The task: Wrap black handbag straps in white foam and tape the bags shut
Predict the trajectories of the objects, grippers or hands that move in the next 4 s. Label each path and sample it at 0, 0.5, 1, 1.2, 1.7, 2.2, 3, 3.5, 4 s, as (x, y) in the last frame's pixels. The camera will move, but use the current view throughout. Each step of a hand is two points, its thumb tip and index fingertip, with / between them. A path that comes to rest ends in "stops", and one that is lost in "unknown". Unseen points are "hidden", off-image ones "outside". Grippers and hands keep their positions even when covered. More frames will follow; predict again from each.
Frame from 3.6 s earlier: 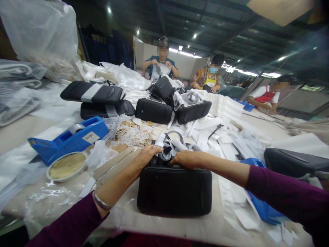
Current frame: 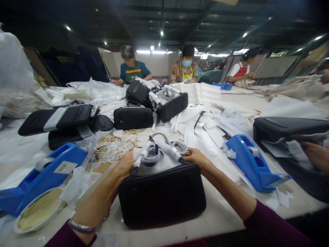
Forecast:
left hand: (148, 163)/(146, 154) (147, 163)/(147, 155) (144, 171)/(143, 168) (144, 174)/(143, 172) (142, 178)/(141, 178) (140, 182)/(149, 175) (138, 161)/(141, 153) (145, 159)/(146, 155) (145, 155)/(141, 154)
right hand: (180, 161)/(180, 156) (181, 158)/(180, 149) (181, 160)/(182, 153) (182, 161)/(179, 152) (181, 161)/(178, 154) (181, 164)/(179, 160) (180, 163)/(175, 149) (178, 155)/(174, 146) (176, 151)/(172, 147)

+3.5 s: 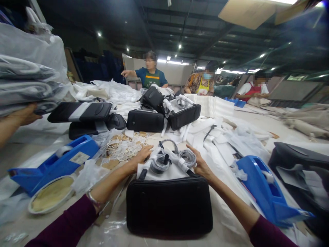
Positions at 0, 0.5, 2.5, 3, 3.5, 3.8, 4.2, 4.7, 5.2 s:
black handbag with foam-wrapped straps: (169, 197) (170, 195) (168, 196) (170, 197) (168, 196) (168, 196) (167, 197) (168, 201) (160, 208)
left hand: (153, 163)/(154, 158) (154, 158)/(150, 157) (149, 166)/(152, 180) (134, 183)/(152, 173) (144, 188)/(147, 180) (146, 189)/(150, 175) (148, 187)/(147, 181) (147, 189)/(145, 186) (128, 182)/(135, 180)
right hand: (186, 165)/(184, 155) (185, 160)/(181, 155) (195, 181)/(194, 176) (200, 188)/(189, 173) (194, 186)/(193, 184) (194, 185)/(192, 176) (194, 187)/(190, 180) (194, 190)/(196, 192) (152, 196)/(157, 180)

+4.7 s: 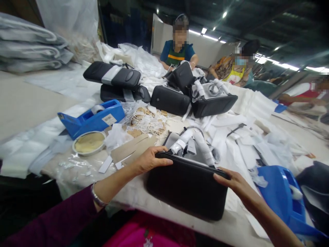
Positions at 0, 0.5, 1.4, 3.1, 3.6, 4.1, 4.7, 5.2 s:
black handbag with foam-wrapped straps: (188, 178) (181, 182) (176, 178) (191, 169) (191, 176) (196, 186) (190, 180) (188, 180)
left hand: (173, 162)/(169, 160) (159, 151)/(162, 152) (154, 169)/(161, 165) (160, 154)/(155, 135) (158, 153)/(158, 141) unknown
right hand: (215, 177)/(214, 180) (174, 170)/(180, 158) (175, 173)/(178, 168) (239, 215)/(234, 199) (229, 196)/(235, 188) (220, 182)/(224, 169) (217, 177)/(220, 164) (211, 174)/(215, 167)

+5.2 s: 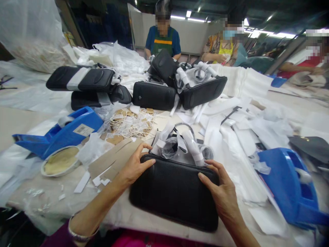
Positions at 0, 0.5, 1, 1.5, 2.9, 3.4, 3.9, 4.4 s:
black handbag with foam-wrapped straps: (176, 185) (174, 183) stops
left hand: (156, 159)/(152, 150) (173, 178)/(186, 172) (178, 174)/(190, 164) (175, 168)/(192, 154) (175, 161)/(189, 148) (174, 160)/(185, 141) (173, 160)/(185, 146) (174, 163)/(186, 156)
right hand: (202, 173)/(207, 163) (200, 173)/(205, 170) (196, 158)/(199, 152) (194, 156)/(198, 151) (200, 154)/(200, 154) (199, 150)/(195, 144) (200, 148)/(193, 134) (186, 144)/(182, 141)

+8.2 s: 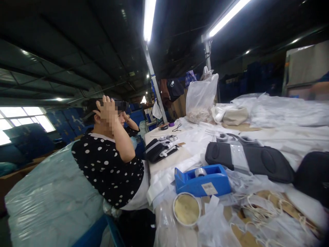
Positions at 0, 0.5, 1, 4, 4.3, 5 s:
brown hang tag with white string: hidden hidden hidden (277, 193) outside hidden

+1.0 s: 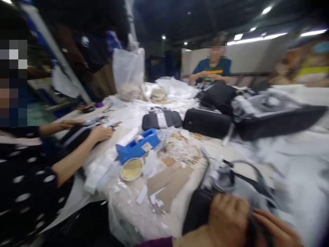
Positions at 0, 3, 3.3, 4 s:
black handbag with foam-wrapped straps: (226, 213) hidden hidden (248, 235)
brown hang tag with white string: hidden (176, 131) (208, 129) hidden

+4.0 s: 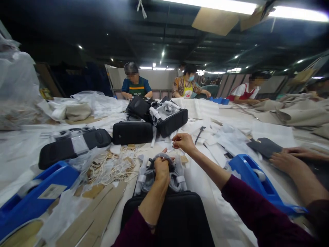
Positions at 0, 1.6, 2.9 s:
black handbag with foam-wrapped straps: (167, 213) (167, 210) (152, 208)
right hand: (174, 144)/(172, 141) (173, 163)/(167, 163) (168, 159)/(166, 156)

